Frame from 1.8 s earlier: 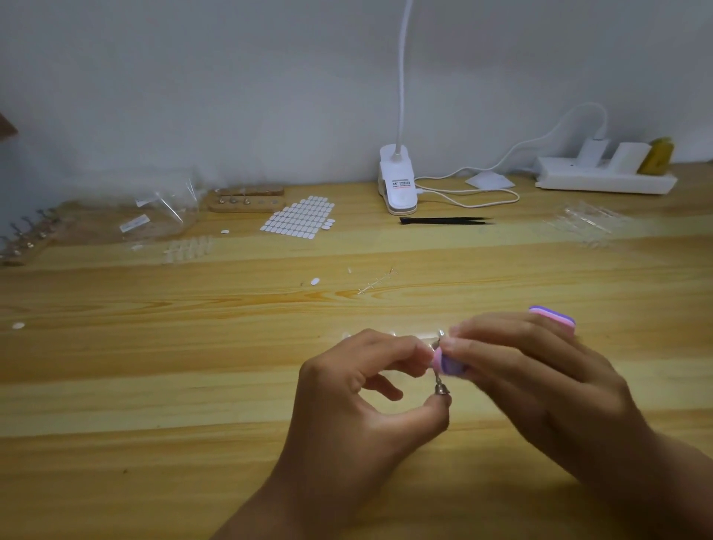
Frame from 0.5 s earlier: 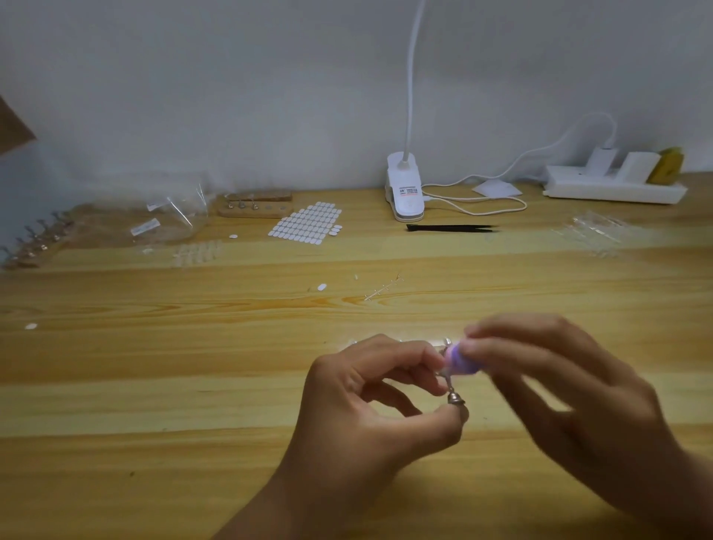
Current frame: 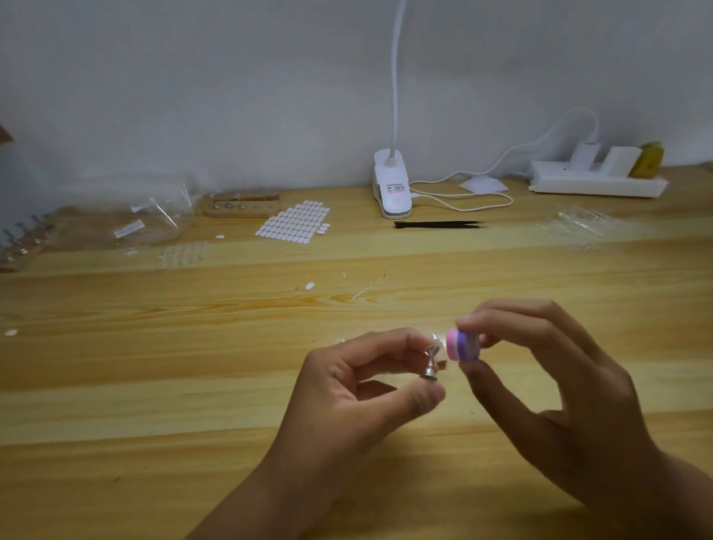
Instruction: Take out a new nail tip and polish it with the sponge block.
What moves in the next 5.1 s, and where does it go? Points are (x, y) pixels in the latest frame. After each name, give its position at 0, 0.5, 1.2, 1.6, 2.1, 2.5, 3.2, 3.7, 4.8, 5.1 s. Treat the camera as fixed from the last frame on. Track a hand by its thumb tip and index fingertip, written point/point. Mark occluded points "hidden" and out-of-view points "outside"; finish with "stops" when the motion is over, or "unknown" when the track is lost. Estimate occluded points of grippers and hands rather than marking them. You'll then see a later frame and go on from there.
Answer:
pink and purple sponge block: (463, 345) (467, 352) (438, 376) (432, 377) (456, 343) (432, 381) (454, 344) (498, 357) (463, 332) (459, 338)
metal holder with clear nail tip: (431, 363) (394, 356) (418, 359) (421, 359) (424, 358) (426, 359) (429, 361) (420, 361) (414, 348) (410, 349)
left hand: (453, 393)/(444, 346) (388, 360)/(422, 360) (415, 356)/(429, 397) (431, 358)/(454, 370) (425, 359)/(440, 392) (431, 367)/(444, 407) (425, 363)/(453, 385) (413, 369)/(424, 412) (361, 355)/(358, 323) (353, 350)/(358, 335)
right hand: (474, 352)/(462, 314) (472, 362)/(457, 338) (450, 372)/(440, 347) (454, 369)/(440, 337) (466, 352)/(450, 325) (457, 371)/(441, 339) (474, 345)/(448, 324) (511, 362)/(474, 361) (416, 351)/(411, 337) (412, 357)/(411, 343)

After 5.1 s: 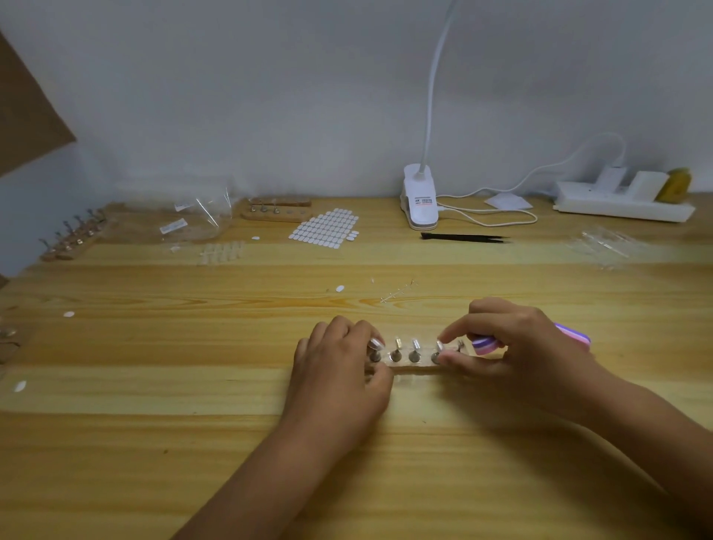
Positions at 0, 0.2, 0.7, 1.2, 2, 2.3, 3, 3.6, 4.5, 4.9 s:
pink and purple sponge block: (486, 344) (508, 336) (529, 327) (531, 345) (479, 325) (475, 328) (489, 310) (475, 335) (472, 337) (475, 341)
metal holder with clear nail tip: (460, 349) (460, 349) (471, 341) (464, 381) (458, 345) (453, 342) (450, 344) (446, 349) stops
left hand: (383, 350)/(388, 335) (383, 349)/(389, 335) (391, 351)/(394, 313) (468, 375)/(466, 349) (468, 364)/(472, 328) (468, 362)/(467, 326) (452, 357)/(464, 328) (440, 348)/(456, 353) (446, 356)/(454, 378) (439, 351)/(458, 375)
right hand: (440, 360)/(439, 346) (468, 361)/(451, 337) (482, 345)/(474, 333) (473, 373)/(461, 363) (480, 335)/(481, 299) (488, 337)/(483, 303) (498, 328)/(502, 289) (482, 346)/(473, 323) (483, 344)/(476, 323) (484, 352)/(473, 330)

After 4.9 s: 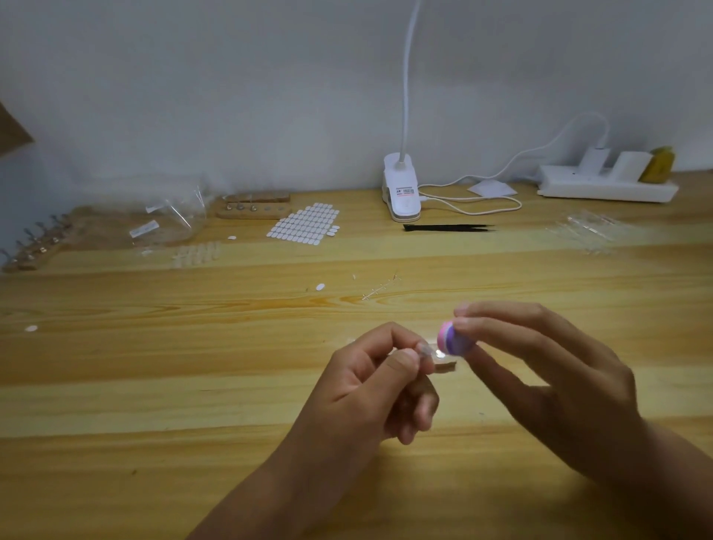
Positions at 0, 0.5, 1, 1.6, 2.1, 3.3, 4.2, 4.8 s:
pink and purple sponge block: (455, 338) (445, 358) (442, 378) (453, 347) (442, 344) (433, 354) (490, 316) (490, 316)
metal holder with clear nail tip: (423, 351) (425, 355) (425, 360) (426, 354) (428, 356) (417, 358) (428, 357) (440, 348)
clear nail tip stand: (441, 361) (441, 361) (441, 361) (441, 361) (441, 361) (441, 361) (441, 361) (399, 358)
left hand: (417, 351)/(436, 376) (420, 357)/(438, 389) (428, 361)/(442, 391) (419, 355)/(432, 389) (430, 358)/(444, 367) (436, 367)/(441, 350) (440, 373)/(422, 356) (378, 367)/(375, 347)
right hand: (464, 349)/(451, 327) (467, 359)/(444, 330) (462, 372)/(446, 342) (469, 353)/(454, 327) (478, 344)/(446, 318) (469, 352)/(434, 327) (440, 362)/(425, 347) (439, 348)/(434, 342)

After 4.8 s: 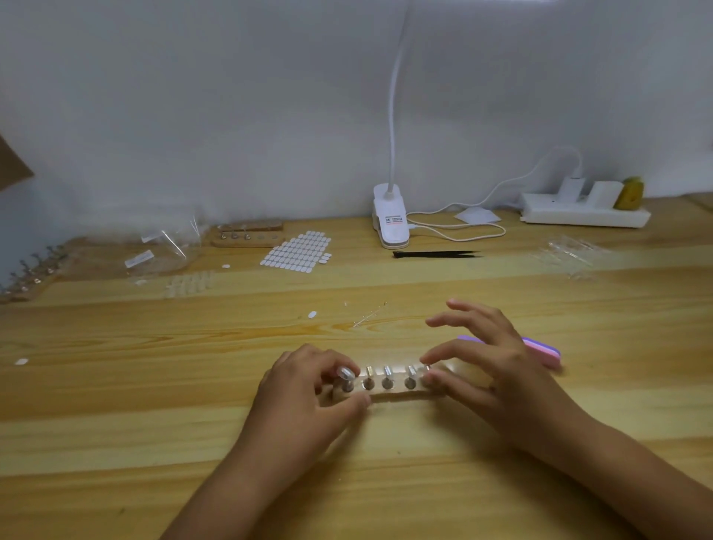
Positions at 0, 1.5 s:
clear nail tip stand: (389, 386) outside
left hand: (368, 395)/(366, 375) outside
right hand: (428, 375)/(423, 369) outside

